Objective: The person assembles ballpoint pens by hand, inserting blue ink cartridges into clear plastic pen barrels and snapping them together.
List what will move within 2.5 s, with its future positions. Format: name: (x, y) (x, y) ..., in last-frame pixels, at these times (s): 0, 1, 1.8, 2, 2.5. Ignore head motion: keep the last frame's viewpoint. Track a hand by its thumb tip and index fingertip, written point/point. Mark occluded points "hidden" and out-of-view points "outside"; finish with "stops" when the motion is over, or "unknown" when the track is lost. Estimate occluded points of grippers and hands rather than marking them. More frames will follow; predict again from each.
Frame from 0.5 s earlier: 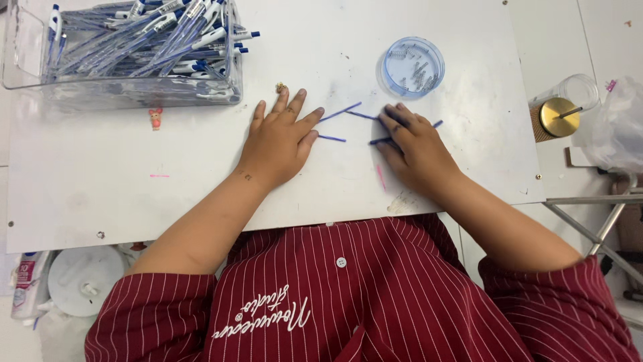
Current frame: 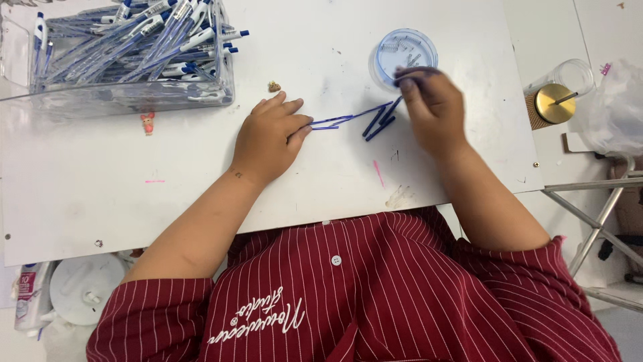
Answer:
bunch of thin blue ink cartridges: (328, 123) (356, 108) (340, 87) (336, 79) (351, 91)
bunch of dark blue pen parts: (382, 119) (374, 122) (367, 108) (390, 82) (388, 69)
round blue dish of springs: (406, 58) (406, 58) (406, 58) (410, 53) (417, 45)
left hand: (308, 127)/(309, 121) (341, 110)/(341, 107) (298, 88)/(308, 92) (304, 80)/(305, 85) (297, 91)/(312, 96)
right hand: (404, 78)/(394, 84) (394, 113)/(387, 98) (375, 113)/(382, 103) (395, 93)/(407, 93) (373, 92)/(384, 77)

